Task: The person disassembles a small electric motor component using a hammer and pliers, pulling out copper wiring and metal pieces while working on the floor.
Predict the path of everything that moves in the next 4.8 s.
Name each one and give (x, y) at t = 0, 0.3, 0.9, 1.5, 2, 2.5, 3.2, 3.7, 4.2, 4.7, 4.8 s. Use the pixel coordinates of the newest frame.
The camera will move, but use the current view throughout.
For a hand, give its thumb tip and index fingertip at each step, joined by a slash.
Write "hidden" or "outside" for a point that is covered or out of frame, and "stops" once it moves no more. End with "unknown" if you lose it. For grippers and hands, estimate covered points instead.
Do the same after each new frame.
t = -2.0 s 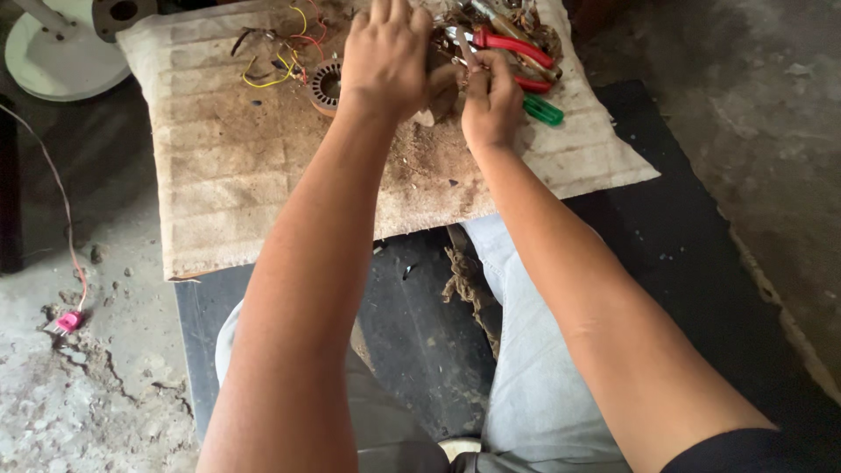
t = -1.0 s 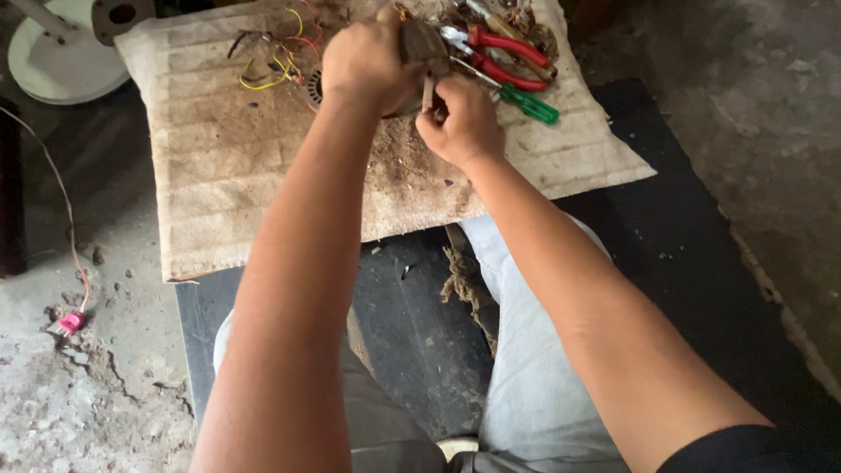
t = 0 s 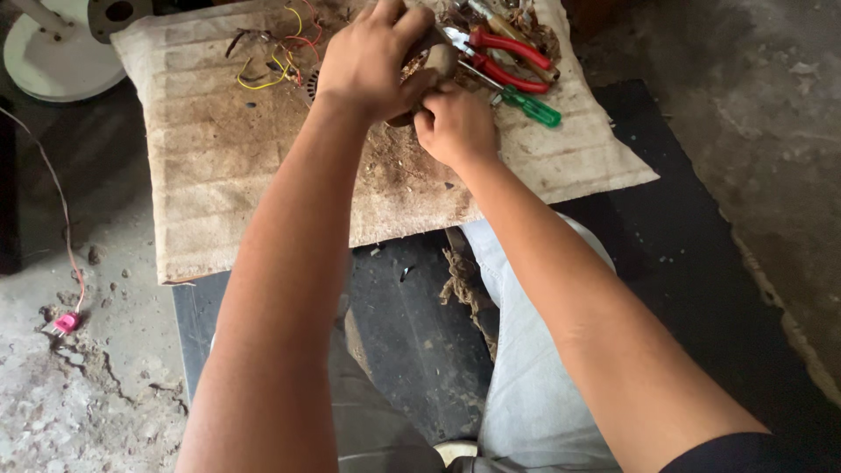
left hand: (433, 72)/(427, 20) (452, 65)/(433, 28) (442, 47)/(426, 33) stops
right hand: (422, 114)/(434, 117) (420, 115)/(432, 117) (433, 120)/(431, 117) (442, 106)/(443, 103) (439, 121)/(440, 120) (447, 122)/(446, 122) (433, 139)/(418, 139) (459, 125)/(436, 113) (452, 125)/(443, 124) (419, 144)/(412, 146) (437, 135)/(420, 132)

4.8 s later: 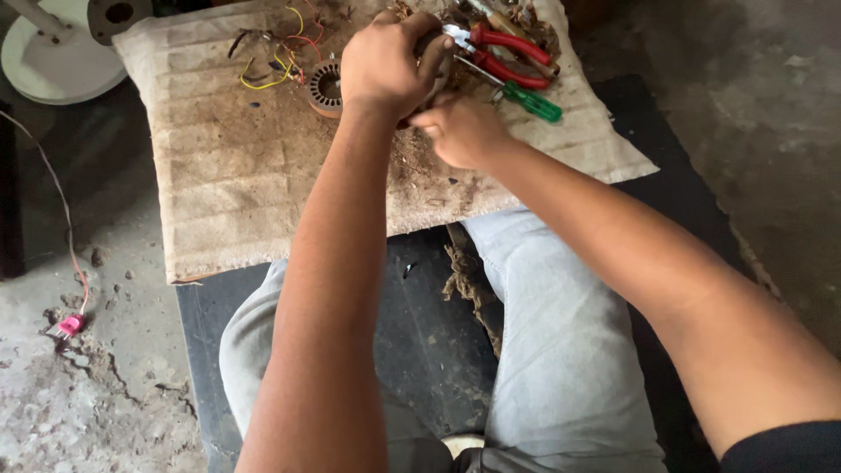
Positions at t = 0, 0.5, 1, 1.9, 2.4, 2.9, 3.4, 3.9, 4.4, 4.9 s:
right hand: (440, 130)/(423, 127) (459, 115)/(454, 115) (436, 130)/(419, 125) (414, 133)/(404, 133) (440, 132)/(421, 130) (455, 123)/(437, 114) (443, 127)/(420, 129) (425, 141)/(408, 142) (444, 132)/(415, 126) (462, 98)/(448, 92)

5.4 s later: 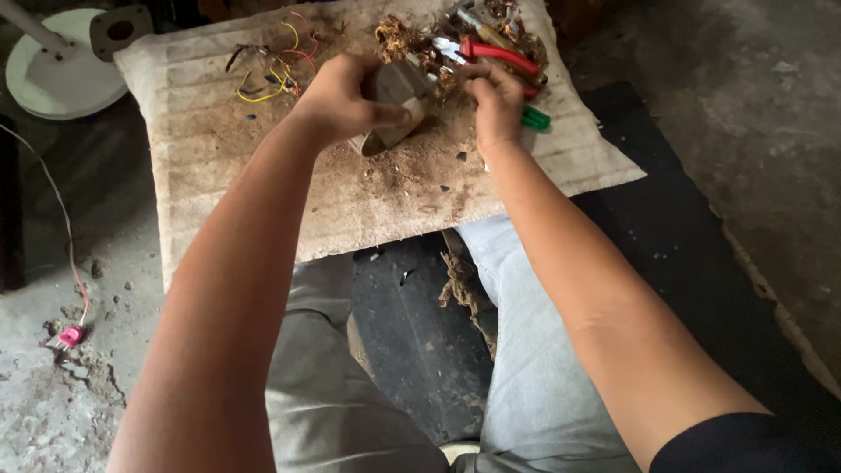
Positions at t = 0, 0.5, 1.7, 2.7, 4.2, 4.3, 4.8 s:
round metal motor housing: (394, 106) (425, 122) (392, 101) (399, 90) (398, 89) (402, 88) (393, 89)
left hand: (402, 122)/(392, 90) (425, 162)/(426, 125) (430, 57)/(371, 77) (424, 46)/(377, 62) (409, 39)/(386, 63) (421, 42)/(383, 55) (397, 30)/(376, 63)
right hand: (474, 80)/(465, 71) (466, 84)/(459, 73) (457, 94)/(452, 91) (418, 123)/(410, 126) (424, 120)/(414, 127) (419, 122)/(407, 125) (417, 123)/(412, 116)

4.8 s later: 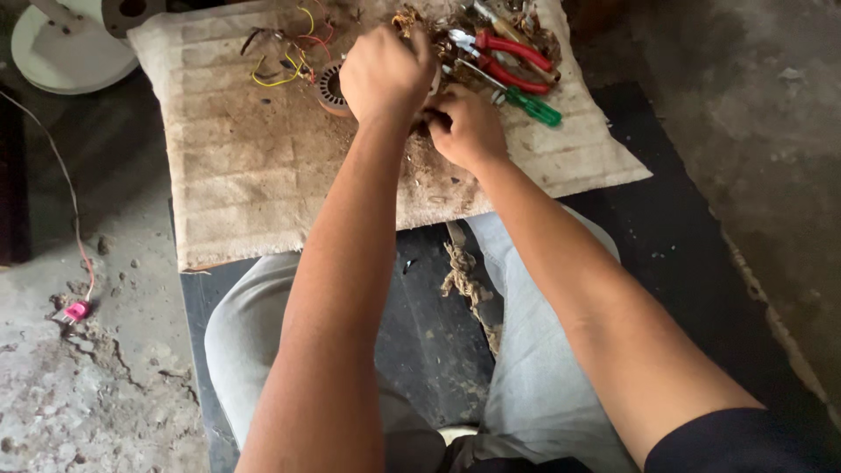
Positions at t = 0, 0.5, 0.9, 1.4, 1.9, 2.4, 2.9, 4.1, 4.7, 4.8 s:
round metal motor housing: (411, 84) (405, 82) (404, 85) (418, 89) (378, 108) (376, 96) (377, 98) (379, 96) (390, 92) (390, 93)
thin flat metal blade: hidden hidden hidden hidden (364, 71) (365, 63) (394, 79) (376, 57) (380, 39) (379, 43)
left hand: (420, 25)/(395, 56) (411, 35)/(394, 55) (436, 53)/(386, 59) (424, 82)/(399, 58) (378, 85)/(359, 75) (381, 75)/(360, 63) (372, 89)/(365, 72) (372, 85)/(364, 74) (399, 82)/(382, 71) (389, 82)/(382, 67)
right hand: (431, 119)/(427, 112) (425, 123)/(423, 107) (431, 140)/(424, 119) (450, 34)/(468, 27) (377, 77)/(375, 61) (387, 79)/(374, 60) (402, 110)/(375, 57) (394, 71)/(390, 61) (396, 54)/(387, 34) (395, 59)/(384, 40)

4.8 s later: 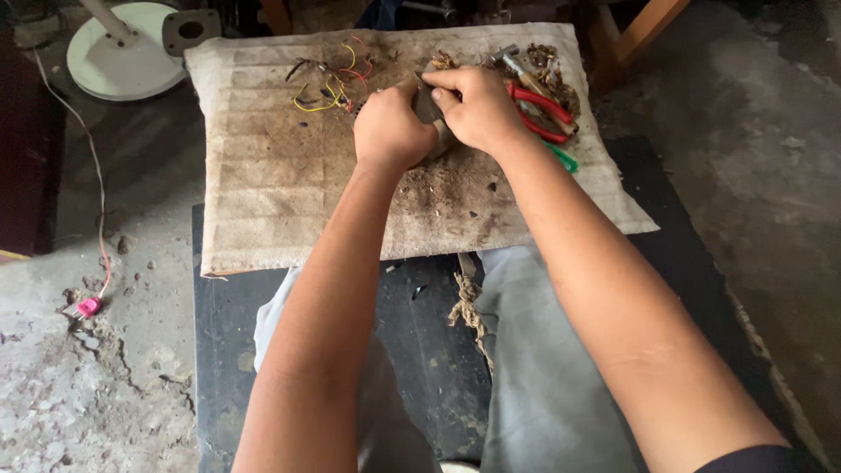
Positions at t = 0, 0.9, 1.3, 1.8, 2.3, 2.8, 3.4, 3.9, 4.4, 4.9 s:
round metal motor housing: (427, 122) (411, 124) (420, 125) (433, 126) (432, 121) (424, 120) (409, 123) (413, 124) (425, 120) (425, 123)
thin flat metal blade: (422, 78) (410, 92) (409, 84) hidden hidden hidden hidden hidden (435, 81) (437, 78)
left hand: (428, 112)/(422, 99) (412, 105)/(396, 97) (418, 124)/(412, 109) (446, 134)/(430, 111) (444, 123)/(429, 105) (422, 122)/(415, 105) (426, 100)/(412, 94) (419, 112)/(414, 99) (410, 122)/(408, 101) (417, 125)/(415, 99)
right hand: (435, 93)/(427, 75) (416, 102)/(406, 88) (414, 72)/(410, 69) (427, 74)/(423, 67) (427, 68)/(420, 65) (424, 66)/(418, 67) (420, 78)/(418, 78) (418, 79)/(415, 61) (447, 80)/(436, 74) (448, 85)/(444, 79)

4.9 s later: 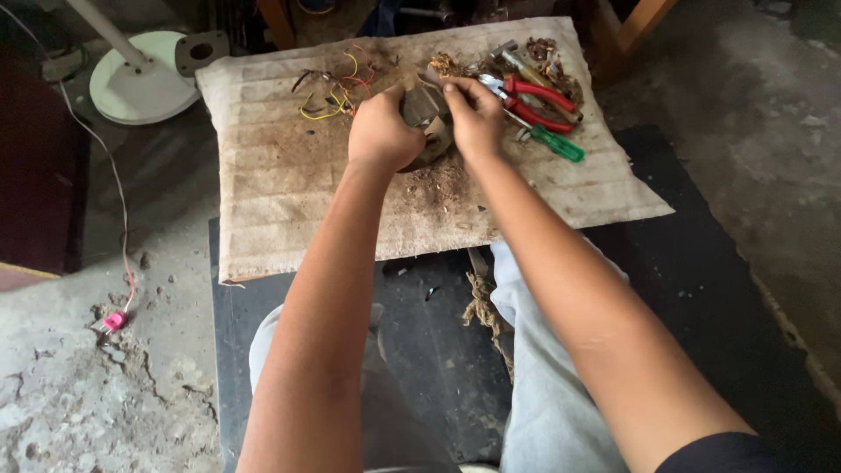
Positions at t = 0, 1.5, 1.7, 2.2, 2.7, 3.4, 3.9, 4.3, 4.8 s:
round metal motor housing: (423, 125) (434, 126) (434, 128) (426, 125) (428, 125) (430, 115) (424, 112) (428, 117) (448, 121)
thin flat metal blade: (434, 81) (467, 110) (459, 117) (439, 136) (440, 135) hidden hidden hidden hidden
left hand: (415, 128)/(411, 102) (433, 128)/(428, 101) (449, 95)/(429, 93) (436, 77)/(429, 68) (462, 91)/(428, 65) (415, 94)/(407, 67) (392, 109)/(392, 68) (395, 127)/(393, 84) (414, 150)/(434, 118)
right hand: (445, 87)/(440, 81) (476, 121)/(470, 114) (478, 122)/(476, 113) (441, 132)/(442, 123) (456, 142)/(456, 127) (470, 120)/(493, 91) (450, 124)/(457, 106) (461, 119)/(467, 102) (469, 130)/(476, 84)

